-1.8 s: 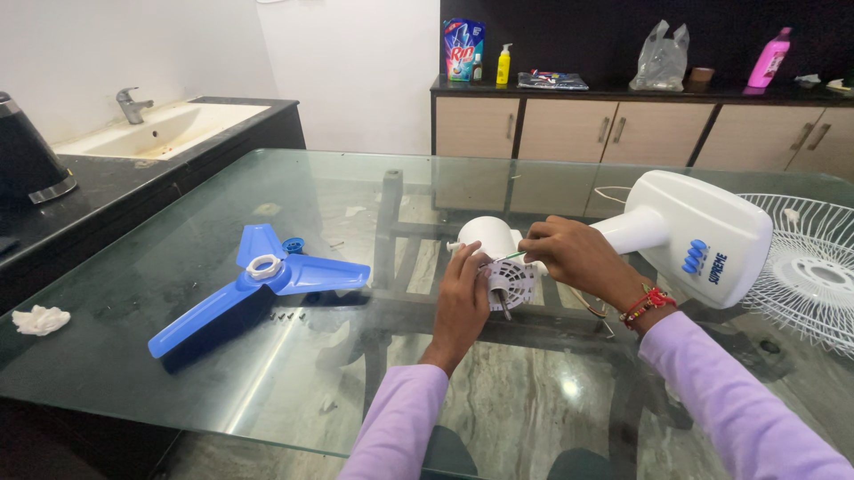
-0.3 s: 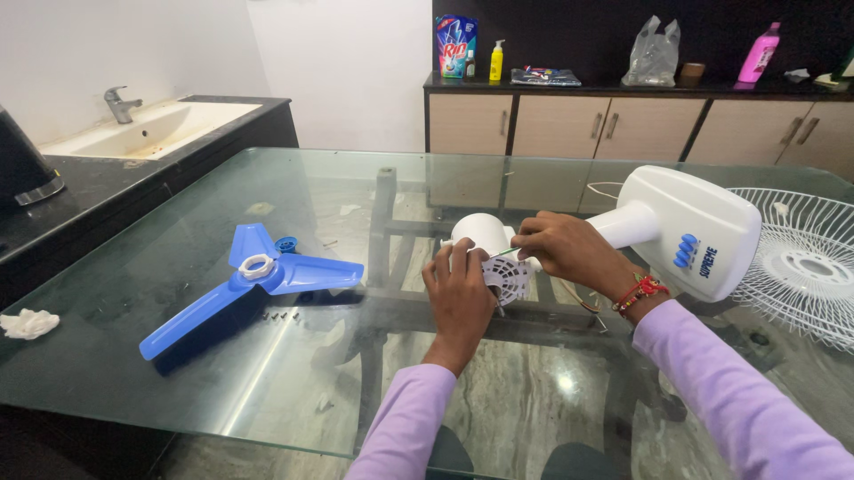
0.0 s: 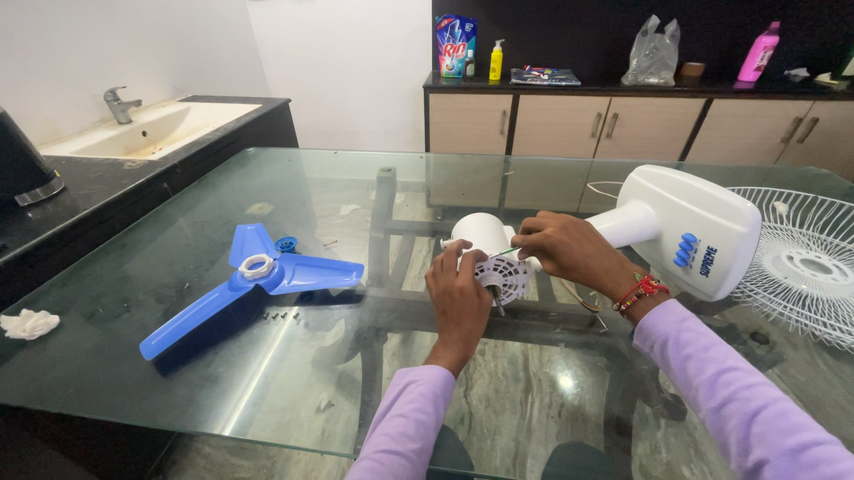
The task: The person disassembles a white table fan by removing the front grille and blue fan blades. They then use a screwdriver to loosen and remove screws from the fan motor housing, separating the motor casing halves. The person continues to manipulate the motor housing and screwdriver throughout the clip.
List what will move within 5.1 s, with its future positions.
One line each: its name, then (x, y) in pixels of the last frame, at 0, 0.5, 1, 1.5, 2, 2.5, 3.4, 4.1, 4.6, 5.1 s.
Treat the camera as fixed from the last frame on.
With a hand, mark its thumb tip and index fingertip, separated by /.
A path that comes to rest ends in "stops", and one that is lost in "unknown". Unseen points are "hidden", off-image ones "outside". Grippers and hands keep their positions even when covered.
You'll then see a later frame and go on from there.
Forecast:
green-handled screwdriver: (512, 251) (511, 249) (511, 250) (511, 260) (510, 257) (512, 255) (511, 256) (521, 249) (514, 229) (499, 232)
left hand: (474, 279)/(483, 259) (465, 282)/(482, 258) (468, 284)/(485, 257) (476, 283)/(484, 257) (470, 279)/(479, 252) (480, 258)/(469, 235) (483, 256)/(468, 240) (482, 252)/(490, 235) (482, 253)/(466, 228) (484, 250)/(458, 224)
right hand: (523, 257)/(515, 246) (523, 257)/(516, 246) (525, 257)/(515, 246) (521, 275)/(519, 260) (518, 273)/(519, 259) (539, 263)/(518, 251) (536, 261)/(514, 251) (536, 258)/(532, 247) (528, 222)/(522, 222) (510, 225)/(502, 226)

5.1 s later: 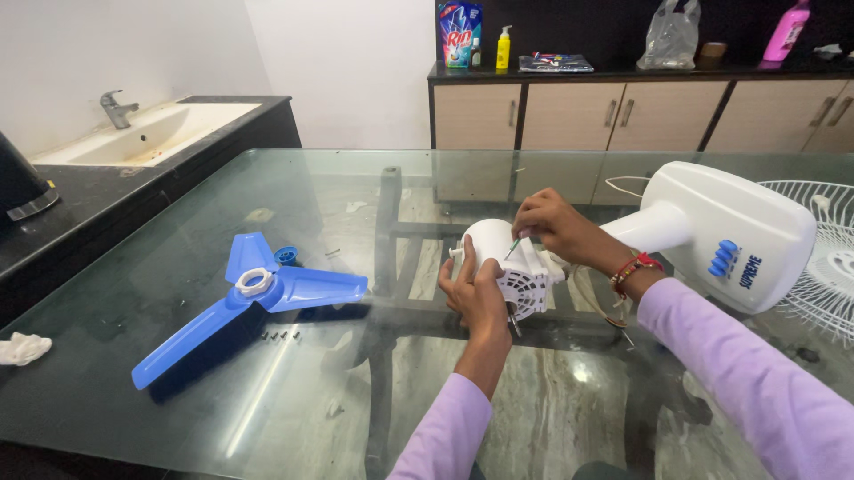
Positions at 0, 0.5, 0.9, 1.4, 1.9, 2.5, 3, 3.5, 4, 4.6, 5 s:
green-handled screwdriver: (515, 244) (501, 241) (498, 244) (497, 233) (497, 240) (491, 232) (496, 230) (497, 244) (497, 234) (504, 220) (500, 221)
left hand: (500, 269)/(469, 237) (496, 267)/(467, 236) (495, 267)/(472, 236) (495, 269)/(480, 238) (482, 277)/(483, 241) (503, 284)/(481, 243) (502, 282)/(486, 242) (508, 286)/(489, 242) (504, 284)/(485, 242) stops
right hand: (527, 236)/(518, 238) (505, 232)/(499, 239) (506, 231)/(494, 239) (504, 231)/(487, 237) (495, 240)/(490, 239) (482, 228)/(478, 201) (493, 229)/(493, 206) (484, 222)/(486, 214) (485, 223)/(492, 210) (494, 204)/(502, 189) (485, 208)/(495, 192)

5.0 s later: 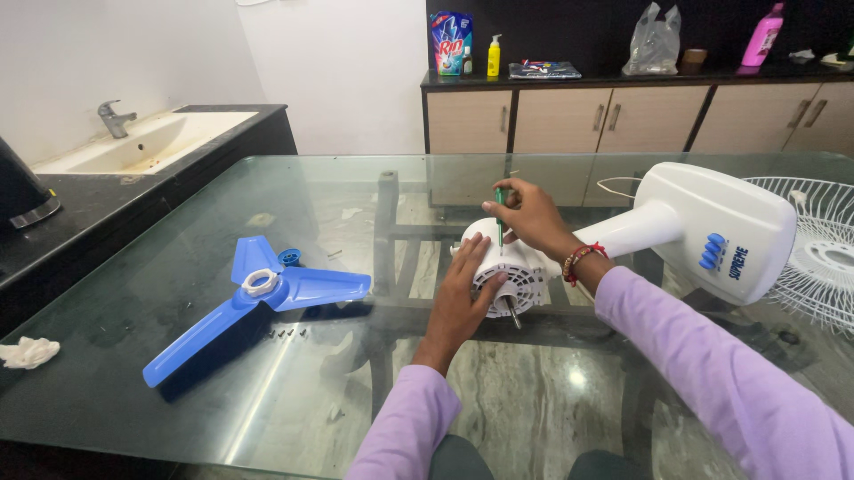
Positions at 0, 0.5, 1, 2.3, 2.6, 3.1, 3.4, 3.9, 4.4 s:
green-handled screwdriver: (500, 219) (505, 233) (502, 237) (563, 233) (587, 251) (604, 254) (602, 264) (603, 257) (610, 278)
left hand: (503, 277)/(486, 240) (515, 283)/(487, 262) (532, 293)/(487, 262) (535, 295)/(483, 258) (525, 289)/(494, 263) (512, 289)/(505, 276) (516, 286)/(507, 278) (535, 294)/(502, 250) (546, 308)/(529, 258)
right hand: (486, 206)/(495, 192) (495, 218)/(501, 216) (493, 218)/(496, 212) (584, 211)/(583, 206) (614, 237)/(616, 231) (625, 244)/(637, 230) (594, 263)/(606, 254) (597, 257)/(611, 246) (607, 285)/(617, 262)

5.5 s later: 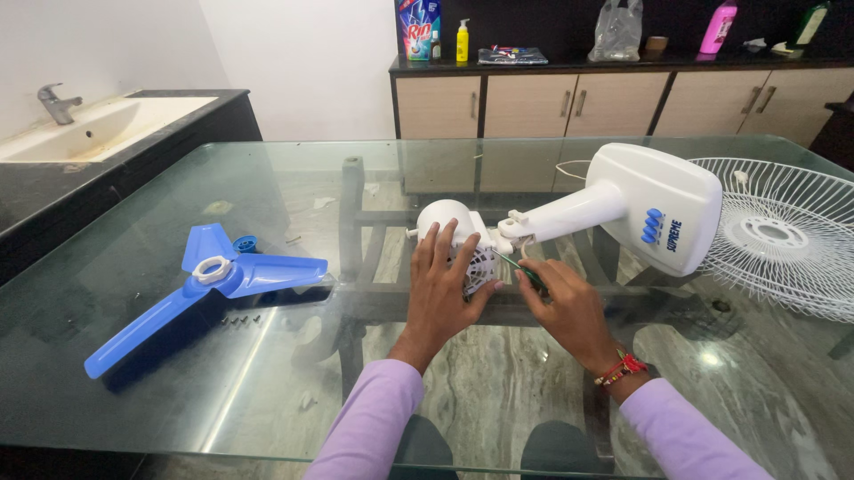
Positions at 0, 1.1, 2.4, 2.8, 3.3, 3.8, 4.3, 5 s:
green-handled screwdriver: (526, 272) (522, 257) (513, 241) (514, 240) (518, 246) (517, 244) (517, 248) (518, 259)
left hand: (497, 283)/(476, 237) (489, 287)/(484, 244) (487, 282)/(478, 252) (490, 279)/(486, 251) (494, 277)/(486, 253) (498, 271)/(486, 252) (486, 260)/(482, 251) (484, 262)/(484, 251)
right hand: (521, 279)/(525, 261) (527, 266)/(524, 252) (541, 246)/(519, 234) (538, 242)/(517, 233) (534, 256)/(523, 241) (542, 251)/(521, 236) (532, 257)/(521, 242) (527, 270)/(519, 252)

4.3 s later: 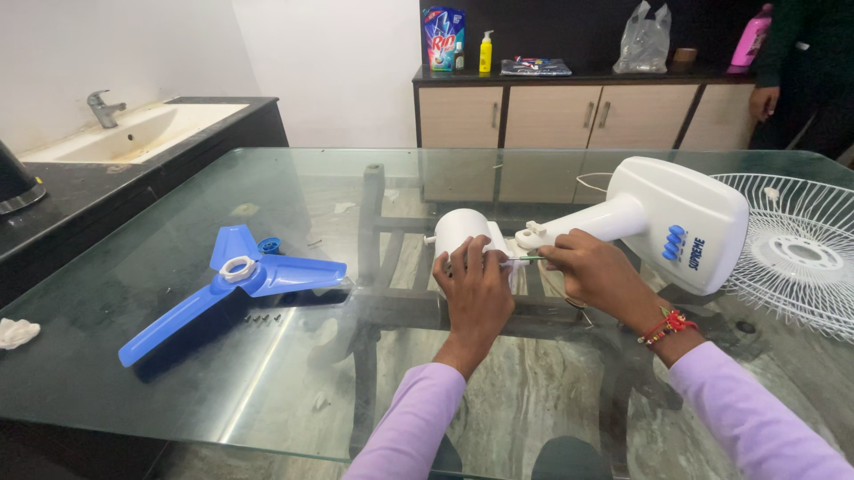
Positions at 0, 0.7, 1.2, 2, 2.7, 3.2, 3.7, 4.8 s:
green-handled screwdriver: (536, 259) (536, 270) (539, 264) (536, 259) (548, 244) (526, 222) (510, 229) (501, 233)
white fan motor housing: (472, 252) (471, 253) (472, 251) (471, 252) (472, 251) (469, 248) (467, 244) (466, 234)
left hand: (504, 269)/(501, 260) (502, 272)/(503, 261) (500, 272)/(502, 259) (500, 273)/(504, 255) (500, 268)/(500, 254) (496, 268)/(497, 252) (491, 271)/(496, 253) (485, 260)/(491, 249)
right hand: (551, 268)/(541, 253) (546, 281)/(538, 263) (550, 279)/(540, 262) (559, 267)/(541, 253) (566, 252)/(557, 239) (537, 225)/(534, 215) (521, 222)/(511, 225) (517, 224)/(498, 229)

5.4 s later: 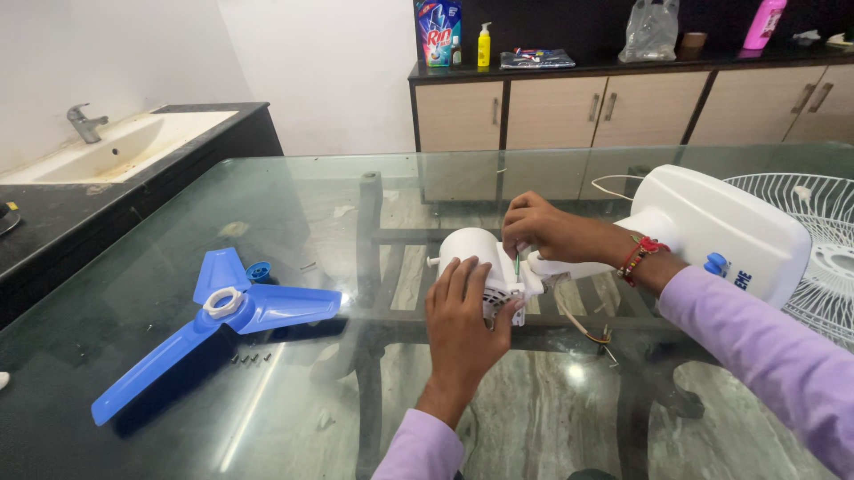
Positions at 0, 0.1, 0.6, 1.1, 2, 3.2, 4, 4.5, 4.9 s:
green-handled screwdriver: (518, 260) (518, 262) (525, 251) (531, 251) (506, 248) (572, 276) (544, 316) (558, 323) (556, 319)
white fan motor housing: (479, 275) (480, 277) (481, 284) (479, 284) (477, 284) (484, 291) stops
left hand: (517, 302)/(485, 264) (512, 307)/(479, 266) (504, 315)/(462, 260) (500, 314)/(461, 280) (496, 313)/(453, 274) (485, 313)/(445, 273) (507, 365)/(478, 278) (517, 362)/(477, 277) (495, 358)/(460, 277)
right hand: (536, 252)/(520, 256) (538, 252)/(520, 257) (551, 247)/(521, 256) (552, 258)/(524, 261) (525, 259)/(503, 256) (582, 291)/(581, 277) (540, 321)/(529, 316) (550, 333)/(554, 308) (552, 326)/(555, 311)

